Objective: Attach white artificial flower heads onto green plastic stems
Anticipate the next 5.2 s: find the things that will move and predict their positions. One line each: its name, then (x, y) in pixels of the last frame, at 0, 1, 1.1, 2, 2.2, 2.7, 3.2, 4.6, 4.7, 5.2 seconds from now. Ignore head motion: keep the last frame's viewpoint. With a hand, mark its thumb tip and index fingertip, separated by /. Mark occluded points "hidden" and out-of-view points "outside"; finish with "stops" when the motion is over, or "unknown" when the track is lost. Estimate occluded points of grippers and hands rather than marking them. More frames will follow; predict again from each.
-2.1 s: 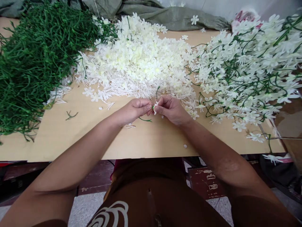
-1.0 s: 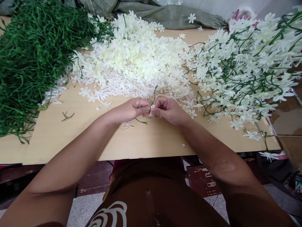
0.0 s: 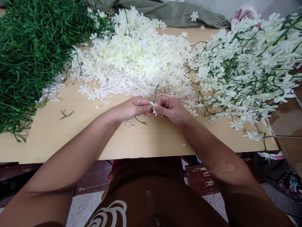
green plastic stem: (138, 120) (142, 124) (142, 123) (151, 101) (153, 102) (145, 101) (115, 80) (120, 106) (120, 106) (131, 108)
white flower head: (153, 108) (155, 106) (156, 107) (165, 98) (164, 97) (164, 102) hidden (129, 117) (129, 116) (142, 118)
left hand: (157, 110)/(146, 115) (157, 107)/(147, 116) (157, 107)/(147, 115) (153, 95)/(153, 98) (151, 95)/(150, 101) (140, 78)/(143, 87) (122, 68)/(127, 66) (129, 86)/(130, 86) (130, 85)/(132, 85) (142, 89)/(139, 91)
right hand: (151, 109)/(159, 111) (153, 112)/(160, 111) (154, 112)/(160, 111) (162, 97)/(167, 101) (165, 95)/(170, 101) (165, 96)/(168, 103) (151, 111)/(153, 115) (146, 74)/(145, 76) (147, 73)/(148, 75) (144, 90)/(145, 86)

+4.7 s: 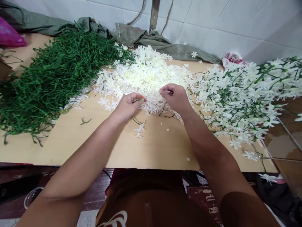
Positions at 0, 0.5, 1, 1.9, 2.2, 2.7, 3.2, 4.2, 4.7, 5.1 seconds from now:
green plastic stem: (134, 117) (143, 121) (142, 121) (143, 121) (141, 122) (142, 122) (141, 121) (140, 122) (142, 121) (144, 120)
white flower head: (141, 127) (152, 130) (150, 129) (149, 131) (148, 132) (149, 132) (148, 132) (145, 133) (150, 133) (156, 132)
left hand: (145, 101)/(146, 102) (154, 105)/(152, 107) (152, 106)/(150, 108) (154, 108)/(151, 107) (154, 109)/(153, 106) (154, 111)/(152, 108) (156, 110)/(149, 108) (154, 110)/(149, 113) (154, 107)/(146, 109) (155, 107)/(148, 108)
right hand: (159, 93)/(159, 94) (157, 106)/(157, 103) (158, 103)/(158, 103) (158, 106)/(159, 109) (157, 106)/(160, 107) (158, 106)/(158, 110) (157, 107)/(155, 110) (154, 110)/(156, 110) (152, 110)/(158, 110) (154, 107)/(158, 111)

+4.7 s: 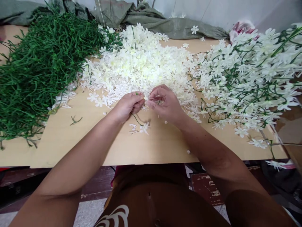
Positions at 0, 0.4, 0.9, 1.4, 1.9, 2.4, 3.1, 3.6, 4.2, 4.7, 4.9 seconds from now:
green plastic stem: (135, 115) (137, 115) (141, 115) (136, 117) (138, 117) (138, 118) (140, 115) (140, 115) (141, 115) (147, 92) (185, 55)
white flower head: (144, 128) (151, 126) (153, 126) (144, 131) (151, 126) (148, 129) (151, 116) (153, 119) (153, 119) (149, 118) hidden
white flower head: (146, 98) (148, 95) (153, 101) (149, 102) (151, 102) (150, 103) (150, 99) (150, 99) (149, 101) (154, 91) hidden
left hand: (147, 99)/(139, 102) (148, 98)/(140, 101) (152, 99)/(145, 105) (151, 104)/(143, 107) (153, 99)/(142, 107) (155, 102)/(142, 110) (154, 95)/(147, 106) (153, 98)/(144, 109) (155, 98)/(145, 109) (149, 90)/(148, 102) (149, 90)/(150, 99)
right hand: (145, 103)/(152, 102) (146, 100)/(152, 103) (148, 95)/(155, 101) (144, 102)/(155, 106) (147, 98)/(161, 105) (145, 101)/(158, 108) (148, 94)/(155, 104) (144, 98)/(155, 106) (147, 99)/(153, 107) (149, 89)/(158, 97) (214, 43)/(210, 64)

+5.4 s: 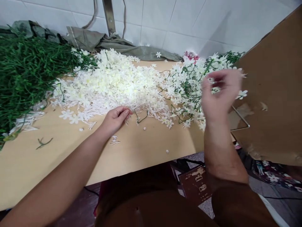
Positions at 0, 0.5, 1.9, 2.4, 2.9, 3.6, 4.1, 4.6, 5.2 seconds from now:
green plastic stem: (140, 120) (139, 112) (91, 108) (99, 109) (106, 116) (110, 120) (113, 122) (115, 124) (115, 124)
left hand: (131, 112)/(131, 115) (130, 113)/(131, 115) (100, 93)/(101, 97) (109, 101)/(107, 104) (118, 107)/(111, 112) (116, 108)/(114, 111) (121, 111)/(119, 113) stops
right hand: (174, 104)/(174, 103) (144, 116)/(140, 118) (147, 119)/(145, 121) (123, 100)/(122, 103) (124, 107)/(123, 110) (143, 104)/(142, 105) (142, 106)/(140, 105) (130, 106)/(131, 108) (128, 110)/(129, 115)

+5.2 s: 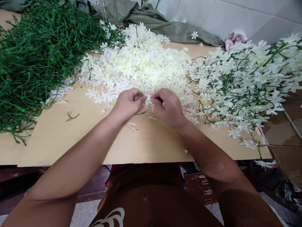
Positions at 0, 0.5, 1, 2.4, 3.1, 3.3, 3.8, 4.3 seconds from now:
left hand: (145, 98)/(143, 101) (146, 99)/(143, 102) (147, 98)/(143, 100) (147, 104)/(142, 103) (151, 105)/(146, 103) (149, 103)/(147, 99) (150, 100)/(147, 100) (151, 104)/(147, 103)
right hand: (153, 97)/(153, 102) (152, 99)/(152, 103) (149, 101)/(150, 101) (152, 100)/(152, 103) (149, 101)/(151, 102) (151, 97)/(154, 98) (148, 98)/(154, 97) (146, 101)/(155, 105)

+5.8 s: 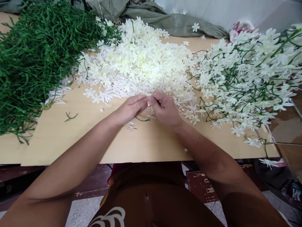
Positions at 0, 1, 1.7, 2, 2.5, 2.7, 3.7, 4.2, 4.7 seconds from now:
green plastic stem: (138, 118) (136, 118) (138, 117) (139, 117) (142, 107) (146, 104) (92, 88) (117, 97) (125, 93)
white flower head: (149, 102) (152, 102) (151, 101) (149, 102) (156, 93) (156, 94) (90, 115) (122, 115) (132, 112)
left hand: (155, 100)/(142, 109) (153, 100)/(141, 108) (155, 100)/(143, 110) (155, 102)/(141, 112) (149, 85)/(146, 101) (145, 93)/(145, 107) (92, 59)/(93, 66) (127, 83)/(129, 80) (135, 78)/(134, 78)
right hand: (145, 97)/(157, 107) (149, 96)/(151, 107) (148, 98)/(151, 108) (143, 102)/(152, 110) (153, 88)/(158, 98) (153, 99)/(157, 102) (127, 113)/(120, 115) (165, 90)/(165, 90) (159, 94)/(165, 93)

